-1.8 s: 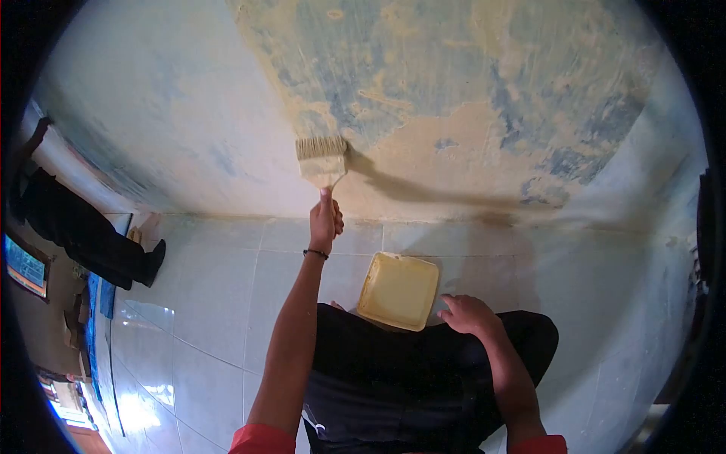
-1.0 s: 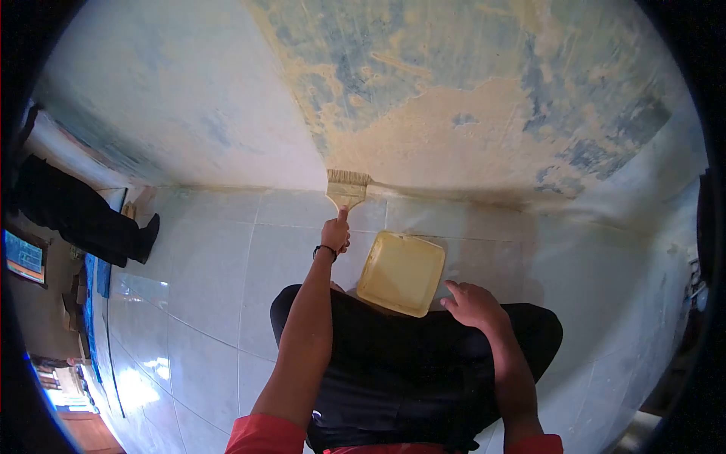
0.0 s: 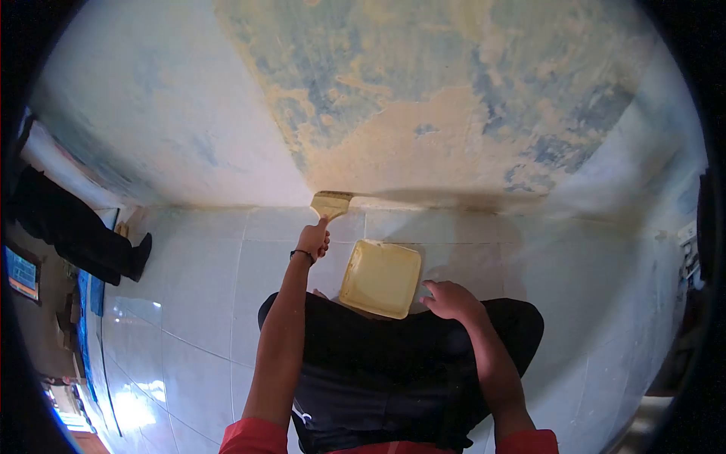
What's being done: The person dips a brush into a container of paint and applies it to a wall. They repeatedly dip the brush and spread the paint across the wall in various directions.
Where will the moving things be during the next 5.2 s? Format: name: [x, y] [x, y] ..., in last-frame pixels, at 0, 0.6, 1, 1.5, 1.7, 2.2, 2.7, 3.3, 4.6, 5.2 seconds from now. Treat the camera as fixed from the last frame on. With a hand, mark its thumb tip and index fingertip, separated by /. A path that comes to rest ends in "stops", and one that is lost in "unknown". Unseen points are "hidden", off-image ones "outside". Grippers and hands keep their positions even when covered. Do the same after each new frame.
wide paint brush: [330, 205] [267, 100] hidden [208, 3] [248, 84] [296, 186] [301, 215] [295, 199] [296, 198] [263, 174]
left hand: [325, 214]/[326, 234] [247, 122]/[253, 157] outside [203, 39]/[225, 57] [244, 114]/[264, 132] [288, 200]/[292, 223] [295, 223]/[293, 242] [294, 208]/[289, 225] [293, 212]/[290, 233] [259, 195]/[263, 217]

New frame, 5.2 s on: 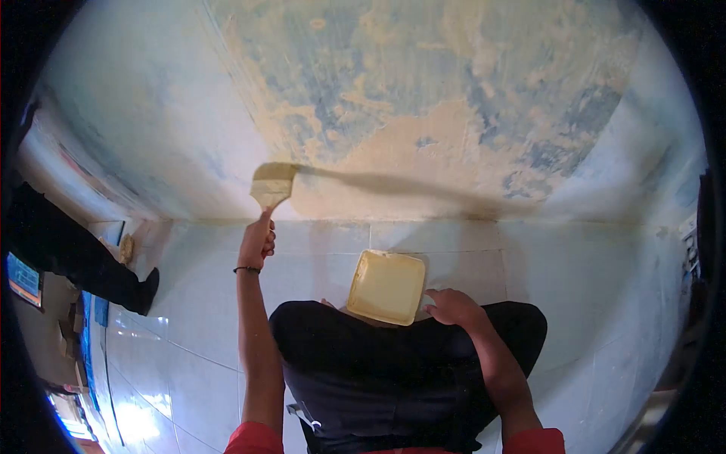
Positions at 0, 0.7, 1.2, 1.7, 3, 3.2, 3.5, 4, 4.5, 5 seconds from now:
wide paint brush: [272, 187] [195, 45] [276, 204] [283, 220] [178, 16] [206, 43] [252, 119] [295, 202] [299, 230] [282, 212]
left hand: [268, 207]/[272, 228] [191, 76]/[208, 94] [273, 219]/[277, 241] [281, 232]/[283, 249] [178, 30]/[191, 52] [204, 75]/[220, 97] [252, 145]/[271, 164] [293, 217]/[297, 237] [297, 238]/[297, 255] [281, 223]/[284, 239]

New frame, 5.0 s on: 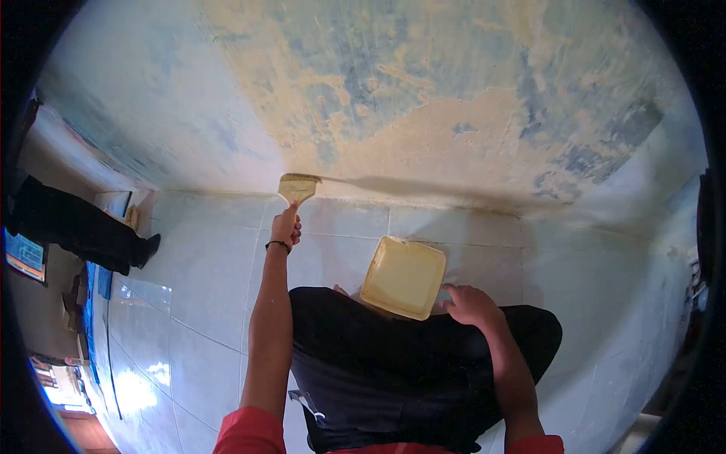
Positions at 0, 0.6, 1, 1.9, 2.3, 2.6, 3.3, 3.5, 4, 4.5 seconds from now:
wide paint brush: [297, 190] [232, 35] [275, 58] [356, 201] [362, 210] [372, 209] [409, 159] [370, 94] [339, 103] [374, 199]
left hand: [296, 201]/[298, 219] [223, 69]/[234, 98] [266, 90]/[285, 118] [352, 214]/[350, 235] [359, 219]/[355, 238] [370, 215]/[368, 233] [393, 186]/[393, 218] [353, 132]/[359, 170] [335, 130]/[343, 158] [372, 213]/[369, 236]

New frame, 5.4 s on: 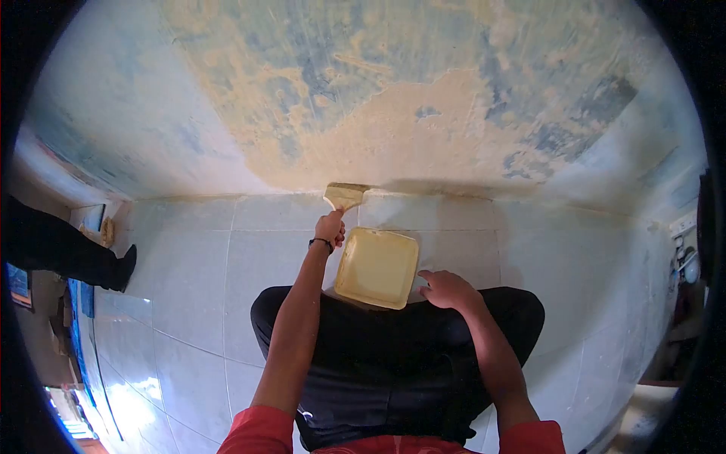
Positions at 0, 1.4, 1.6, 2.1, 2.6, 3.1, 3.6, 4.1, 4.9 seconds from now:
wide paint brush: [344, 197] outside [268, 48] [261, 186] [262, 202] [233, 165] [248, 161] [267, 206] [233, 147]
left hand: [341, 205]/[340, 225] [255, 8]/[269, 39] [262, 79]/[273, 111] [256, 202]/[261, 222] [261, 213]/[262, 231] [233, 185]/[240, 209] [246, 182]/[257, 203] [264, 216]/[264, 234] [231, 172]/[237, 201]

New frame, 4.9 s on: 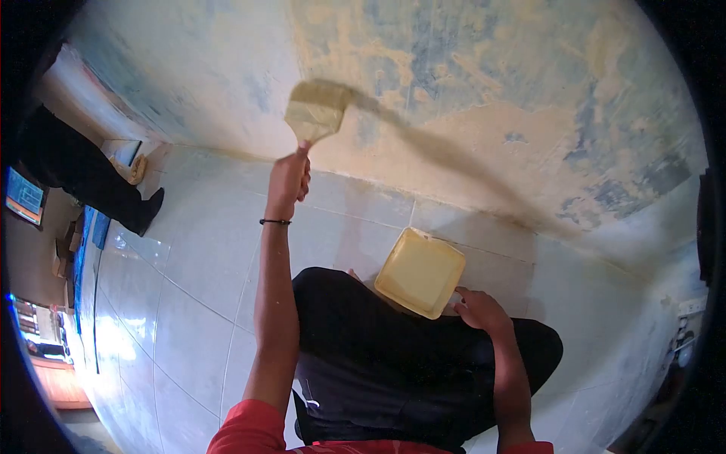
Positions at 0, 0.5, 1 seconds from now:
wide paint brush: [314, 115] outside [306, 129]
left hand: [306, 140]/[305, 173] outside/[269, 19] [298, 147]/[301, 173]

